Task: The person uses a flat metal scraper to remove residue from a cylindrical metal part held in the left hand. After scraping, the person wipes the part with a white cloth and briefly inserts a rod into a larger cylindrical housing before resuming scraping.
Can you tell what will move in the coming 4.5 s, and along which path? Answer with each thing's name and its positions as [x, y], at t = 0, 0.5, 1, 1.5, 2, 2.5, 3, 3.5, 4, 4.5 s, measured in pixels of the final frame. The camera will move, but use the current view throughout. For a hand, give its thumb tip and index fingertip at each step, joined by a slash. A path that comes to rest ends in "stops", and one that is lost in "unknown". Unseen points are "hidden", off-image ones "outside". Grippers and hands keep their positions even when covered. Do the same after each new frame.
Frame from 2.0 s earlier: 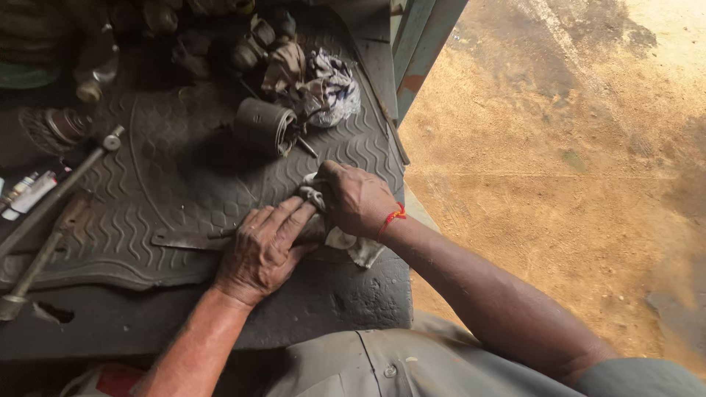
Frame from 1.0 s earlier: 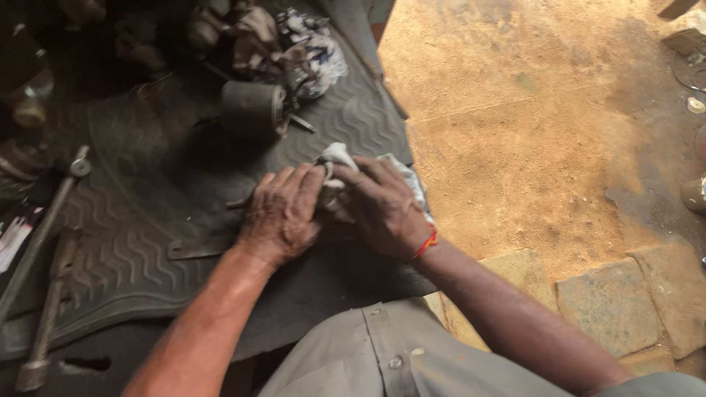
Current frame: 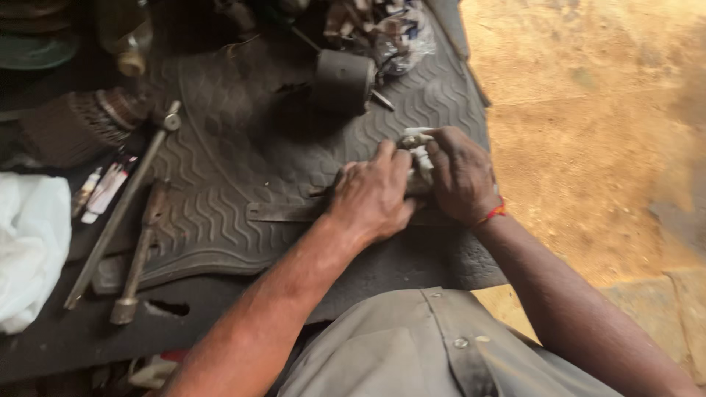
metal motor armature with shaft: [395, 184] [406, 196] [403, 192] [401, 188] [376, 182] [388, 183] [388, 182] [391, 181] [394, 177] [328, 134]
stained white cloth: [424, 157] [424, 163] [426, 173] [419, 155] [413, 162] [449, 144] [426, 177] [410, 177] [555, 215] [345, 265]
left hand: [412, 205]/[402, 168] [415, 215]/[407, 172] [394, 205]/[397, 178] [413, 209]/[409, 163] [369, 185]/[392, 149] [394, 208]/[397, 158] [400, 207]/[398, 157] [395, 203]/[405, 158] [396, 201]/[403, 151] [353, 164]/[332, 106]
right hand: [432, 145]/[428, 140] [434, 161]/[426, 154] [438, 203]/[426, 169] [438, 129]/[438, 130] [446, 181]/[436, 148] [477, 113]/[462, 102] [443, 200]/[436, 174] [418, 179]/[419, 162] [609, 172]/[580, 175] [381, 259]/[369, 209]

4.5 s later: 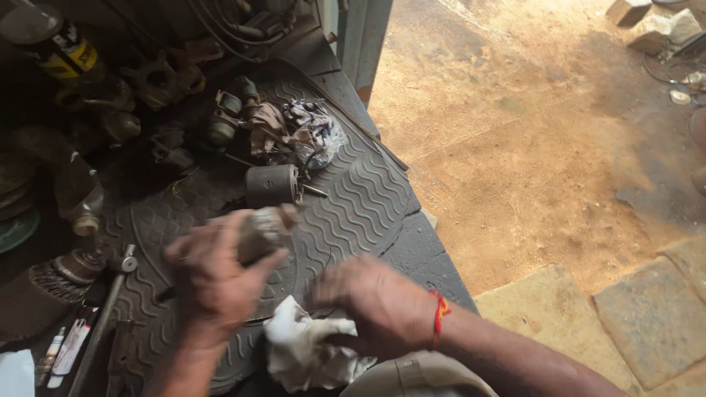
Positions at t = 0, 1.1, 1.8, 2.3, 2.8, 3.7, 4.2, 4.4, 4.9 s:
metal motor armature with shaft: [252, 238] [328, 236] [354, 226] [355, 227] [368, 224] [395, 228] stops
stained white cloth: [312, 347] [333, 367] stops
dark gray cylindrical motor housing: [272, 185] [394, 217] [390, 220] [389, 219] [392, 221] [395, 228] stops
left hand: [283, 256]/[248, 214] [344, 259]/[327, 213] [372, 250]/[354, 195] [336, 249]/[340, 215] [361, 234]/[363, 207] [370, 237]/[362, 217] [381, 254]/[368, 226] [375, 249]/[369, 224] [370, 253]/[358, 212]
right hand: [324, 342]/[300, 299] [404, 245]/[382, 193] [397, 250]/[375, 194] [395, 253]/[375, 190] [403, 257]/[384, 190] [431, 230]/[418, 208] [433, 235]/[422, 213] [441, 234]/[427, 209] [438, 230]/[428, 203]

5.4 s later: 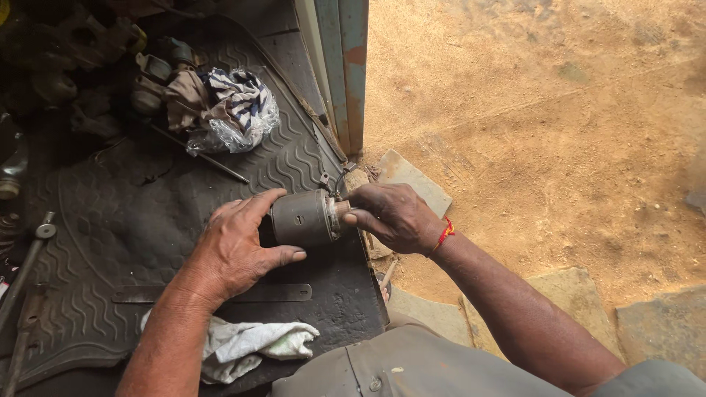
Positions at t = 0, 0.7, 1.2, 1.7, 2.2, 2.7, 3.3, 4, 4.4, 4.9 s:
left hand: [308, 258]/[279, 189] [304, 254]/[276, 188] [308, 253]/[281, 184] [306, 252]/[281, 185] [304, 254]/[279, 185] [307, 255]/[278, 185] [304, 256]/[274, 184] [307, 250]/[274, 188] [279, 238]/[275, 189] [278, 221]/[279, 208]
right hand: [347, 218]/[352, 204] [349, 225]/[347, 194] [347, 222]/[344, 197] [349, 222]/[349, 197] [339, 219]/[351, 200] [339, 211]/[353, 207] [334, 214]/[348, 202] [339, 219]/[338, 196] [341, 214]/[341, 192] [344, 199]/[343, 197]

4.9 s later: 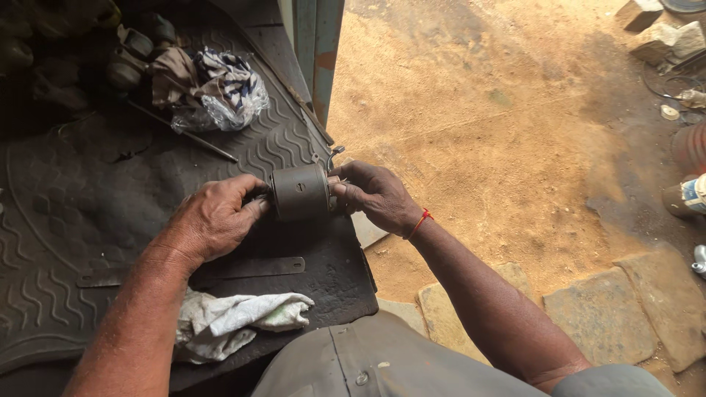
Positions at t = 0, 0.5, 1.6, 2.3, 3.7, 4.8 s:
left hand: [267, 204]/[266, 192] [268, 206]/[269, 198] [270, 208]/[266, 192] [269, 204]/[267, 189] [264, 218]/[259, 195] [216, 224]/[217, 214]
right hand: [336, 184]/[332, 184] [333, 188]/[332, 183] [343, 180]/[339, 177] [336, 180]/[340, 192] [345, 195]/[340, 179] [344, 196]/[338, 185]

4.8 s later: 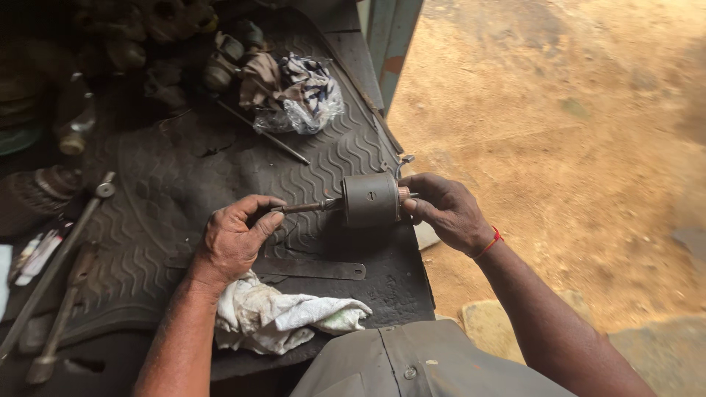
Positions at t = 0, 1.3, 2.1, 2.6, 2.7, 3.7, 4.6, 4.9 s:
metal motor armature with shaft: [367, 201] [361, 190] [352, 204] [352, 204] [354, 202] [354, 201] [358, 201] [351, 203]
dark gray cylindrical motor housing: [371, 201] [364, 190] [354, 204] [354, 204] [356, 203] [356, 201] [360, 202] [353, 203]
left hand: [282, 215]/[283, 206] [274, 194]/[275, 202] [266, 198]/[269, 214] [271, 212]/[269, 208] [271, 213]/[270, 208] [267, 212]/[269, 207] [268, 213]/[269, 214] [267, 211]/[268, 215]
right hand: [403, 201]/[396, 189] [398, 187]/[390, 187] [399, 192]/[397, 207] [401, 217]/[399, 185] [405, 217]/[400, 185] [396, 205]/[398, 192] [414, 211]/[411, 185] [397, 198]/[401, 199]

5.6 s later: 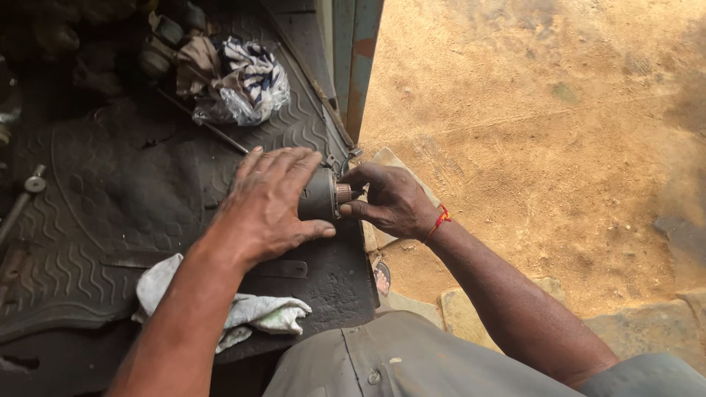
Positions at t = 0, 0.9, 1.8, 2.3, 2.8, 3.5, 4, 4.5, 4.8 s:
metal motor armature with shaft: [313, 195] [315, 187] [316, 190] [314, 189] [315, 188] [315, 187] [300, 204] [181, 233] [198, 228]
dark gray cylindrical motor housing: [310, 194] [312, 187] [312, 190] [311, 189] [312, 188] [309, 187] [327, 201] [295, 180] [237, 147]
left hand: [336, 233]/[321, 141] [325, 233]/[325, 156] [325, 234]/[326, 159] [325, 233]/[326, 156] [325, 233]/[324, 160] [322, 243]/[322, 157] [282, 217]/[284, 203] [152, 266]/[143, 261] [174, 262]/[159, 253]
right hand: [340, 212]/[344, 181] [343, 198]/[354, 184] [345, 202]/[349, 181] [344, 202]/[348, 179] [345, 193]/[357, 189] [342, 205]/[352, 172] [338, 240]/[319, 165] [311, 214]/[287, 158] [254, 156]/[212, 133]

